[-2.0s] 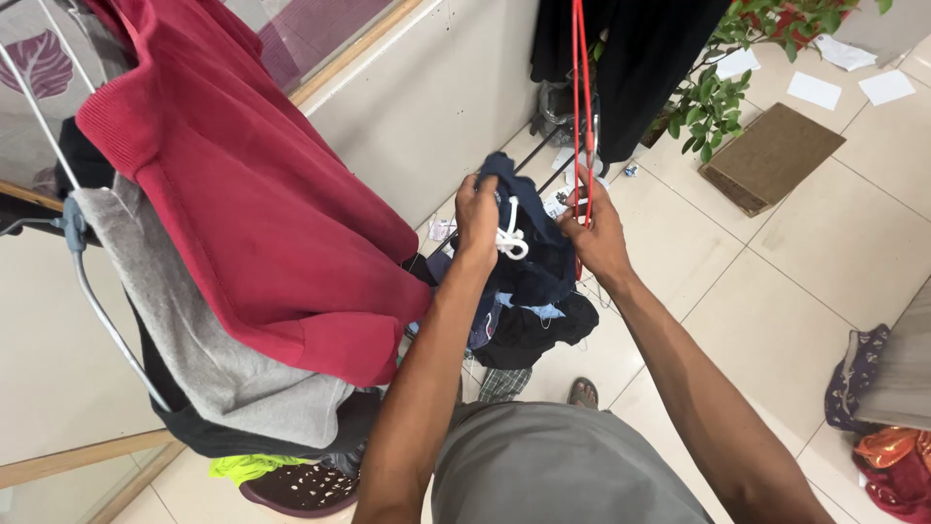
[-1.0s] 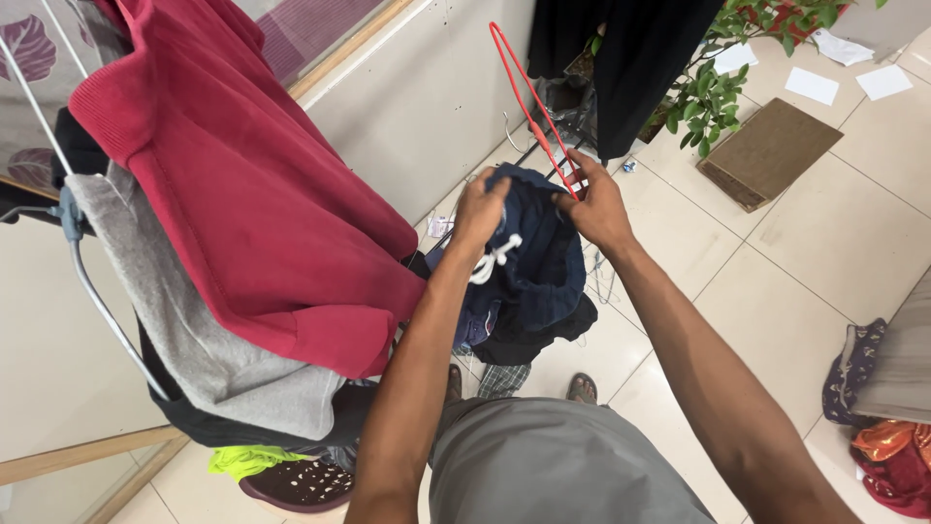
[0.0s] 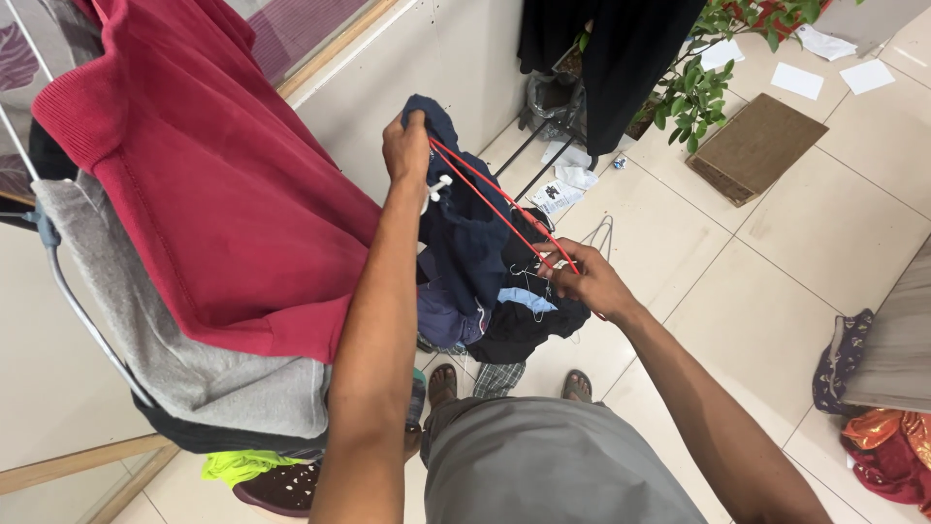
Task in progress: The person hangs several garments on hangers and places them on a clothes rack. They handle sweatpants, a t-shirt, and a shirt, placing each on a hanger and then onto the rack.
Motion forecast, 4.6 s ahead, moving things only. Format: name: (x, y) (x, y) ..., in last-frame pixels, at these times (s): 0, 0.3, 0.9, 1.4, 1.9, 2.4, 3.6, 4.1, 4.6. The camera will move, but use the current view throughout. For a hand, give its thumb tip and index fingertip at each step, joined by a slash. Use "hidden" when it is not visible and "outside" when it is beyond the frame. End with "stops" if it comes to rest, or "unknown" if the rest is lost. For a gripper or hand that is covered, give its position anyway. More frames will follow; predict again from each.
navy sweatpants with white drawstring: (465, 226) (476, 219) (484, 163) (474, 141) (435, 156) (441, 158) (460, 260) (477, 283) (490, 298)
red hanger: (509, 215) (520, 209) (533, 186) (514, 177) (497, 202) (492, 188) (449, 225) (466, 228) (479, 241)
left hand: (417, 111)/(431, 120) (459, 131)/(463, 117) (515, 162)/(520, 121) (536, 189)/(494, 167) (500, 166)/(473, 149) (485, 158)/(472, 152) (424, 187)/(418, 189) (438, 184)/(434, 195) (476, 203)/(467, 211)
right hand: (547, 274)/(534, 249) (548, 270)/(533, 240) (531, 227)/(533, 213) (520, 227)/(518, 214) (537, 218)/(520, 215) (507, 254)/(506, 216) (513, 307)/(479, 280) (494, 282)/(497, 249) (464, 232)/(468, 204)

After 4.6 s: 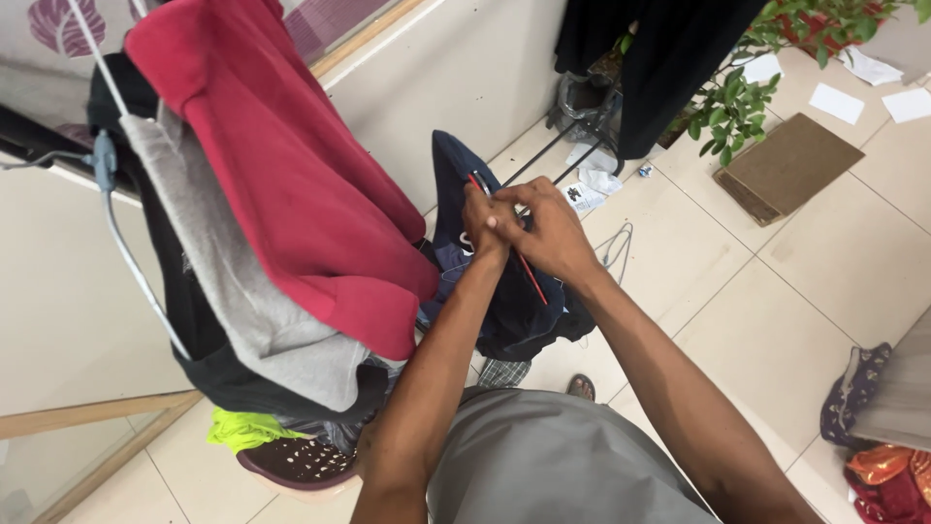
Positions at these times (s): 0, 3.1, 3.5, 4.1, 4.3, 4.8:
navy sweatpants with white drawstring: (509, 291) (436, 182) (410, 191) (381, 194) (392, 195) (373, 184)
red hanger: (503, 233) hidden (264, 76) stops
left hand: (503, 197)/(492, 203) (396, 268)/(390, 230) (418, 323)/(372, 253) (447, 278)/(399, 253) (450, 279)/(414, 256) (472, 262)/(468, 269)

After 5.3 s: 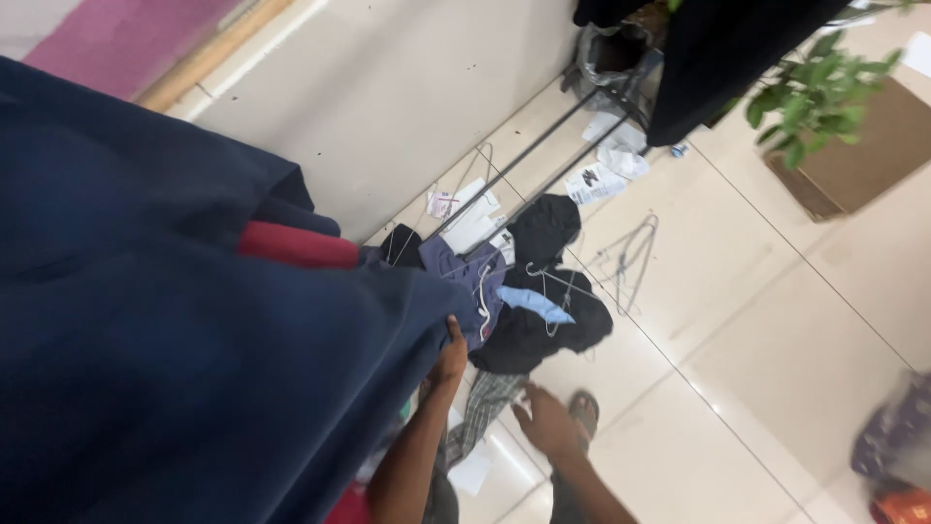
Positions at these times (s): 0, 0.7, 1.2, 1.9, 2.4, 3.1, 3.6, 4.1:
purple pants with white drawstring: (468, 277) (468, 277) (460, 259) (476, 273) (489, 320) outside outside outside
white wire hanger: hidden (457, 274) (457, 274) (478, 313) (502, 337) (461, 415) (452, 477) (447, 441)
left hand: (454, 317)/(428, 313) (464, 307)/(454, 296) (477, 335)/(458, 298) (487, 349)/(486, 348) (517, 369)/(512, 367) (487, 390)/(489, 387) (529, 429)/(536, 416) (516, 427)/(528, 397)
right hand: (514, 404)/(518, 380) (508, 338)/(510, 327) (507, 356)/(509, 347) (519, 354)/(506, 363) (530, 361)/(522, 355) (528, 464)/(537, 445) outside/(524, 507) outside/(508, 511)

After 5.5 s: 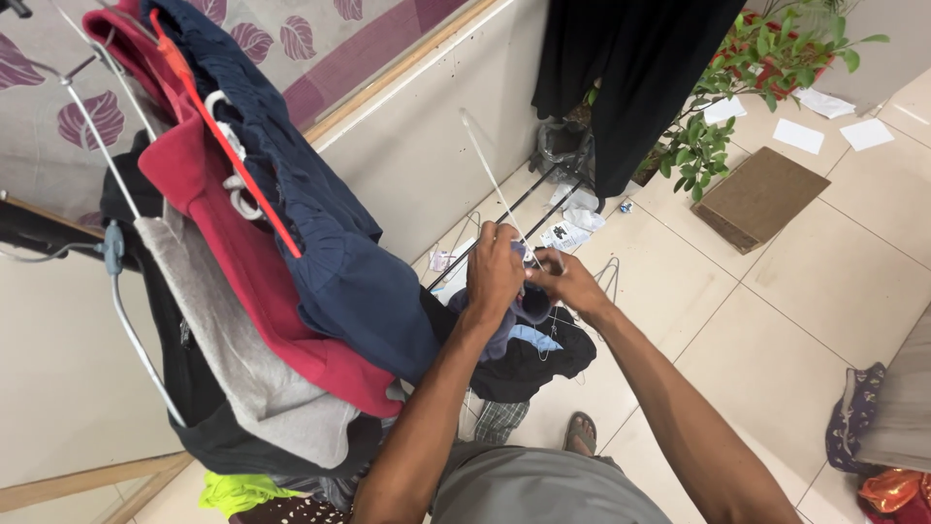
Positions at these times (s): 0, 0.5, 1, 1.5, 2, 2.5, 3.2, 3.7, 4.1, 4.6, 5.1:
purple pants with white drawstring: (509, 306) (519, 297) (516, 275) (516, 268) (529, 260) (505, 243) (513, 234) (519, 250) (521, 267) (513, 262) (521, 268)
white wire hanger: (502, 204) (497, 209) (531, 184) (531, 177) (553, 164) (569, 161) (530, 223) (531, 233) (536, 257) (524, 243) (543, 253)
left hand: (513, 255)/(512, 237) (518, 266)/(520, 255) (467, 244)/(466, 235) (467, 213)/(469, 216) (474, 189)/(479, 195) (488, 164)/(498, 175) (495, 154)/(505, 156) (477, 197)/(479, 197) (473, 213)/(474, 213) (461, 209)/(467, 210) (473, 215)/(477, 218)
right hand: (528, 274)/(529, 266) (529, 275)/(523, 264) (574, 243)/(563, 233) (568, 243)/(561, 236) (579, 222)/(576, 221) (554, 236)/(548, 221) (540, 268)/(530, 256) (580, 281)/(576, 273) (601, 277)/(595, 275) (581, 273)/(576, 268) (594, 279)/(594, 279)

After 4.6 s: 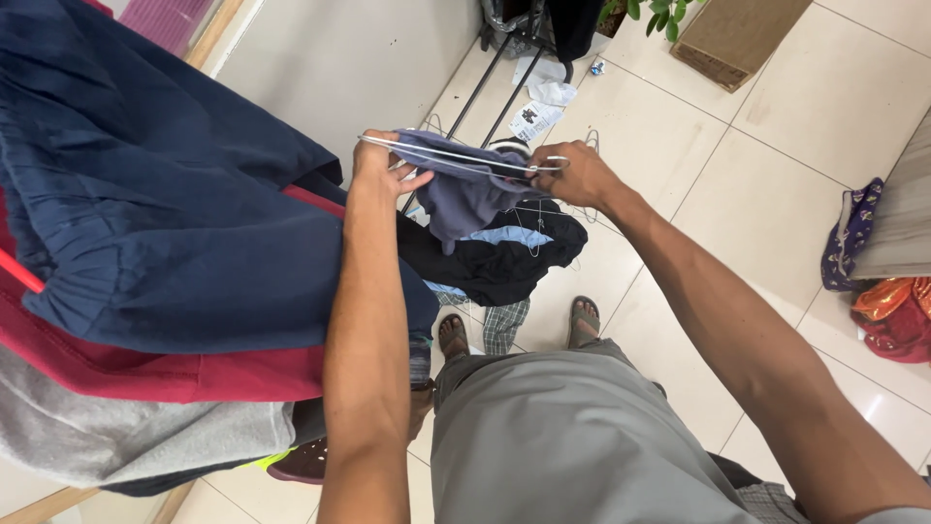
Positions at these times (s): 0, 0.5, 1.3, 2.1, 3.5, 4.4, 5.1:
purple pants with white drawstring: (465, 182) (475, 188) (493, 171) (497, 219) (462, 221) (466, 226) (496, 246)
white wire hanger: (473, 159) (496, 165) (516, 170) (506, 198) (477, 211) (482, 225) (477, 173)
left hand: (395, 135)/(405, 134) (409, 139)/(415, 141) (422, 153)/(427, 144) (418, 161)/(414, 152) (394, 186)/(394, 172) (415, 149)/(418, 142) (412, 144)/(392, 124)
right hand: (540, 179)/(535, 173) (558, 181)/(559, 181) (584, 194)/(573, 184) (575, 221)/(568, 212) (519, 227)/(520, 234) (507, 231)/(508, 230) (488, 184)/(481, 184)

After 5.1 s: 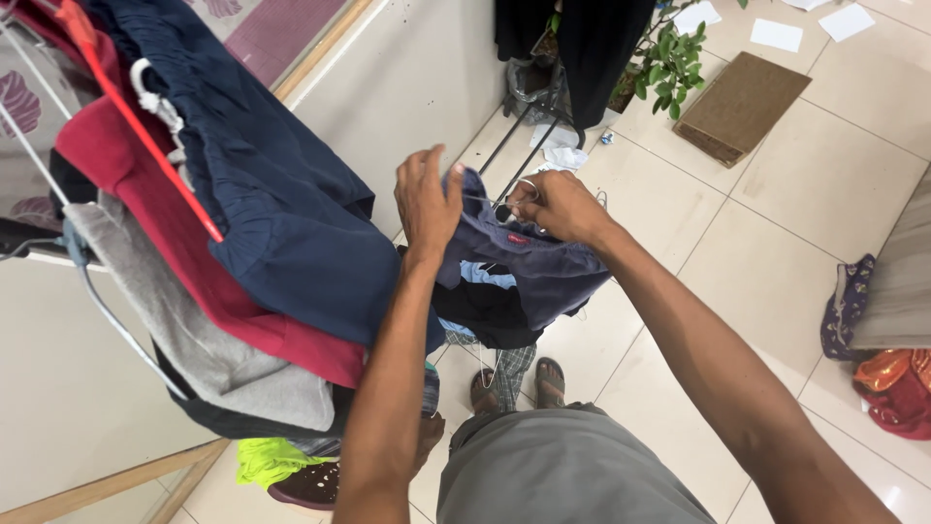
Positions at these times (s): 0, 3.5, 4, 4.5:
purple pants with white drawstring: (524, 262) (278, 103) (254, 105) (365, 141)
left hand: (459, 168)/(442, 149) (468, 188)/(366, 161) (453, 185)/(364, 158) (427, 215)/(380, 199)
right hand: (521, 206)/(515, 207) (316, 93)/(310, 89) (277, 115)/(259, 93) (354, 184)/(341, 145)

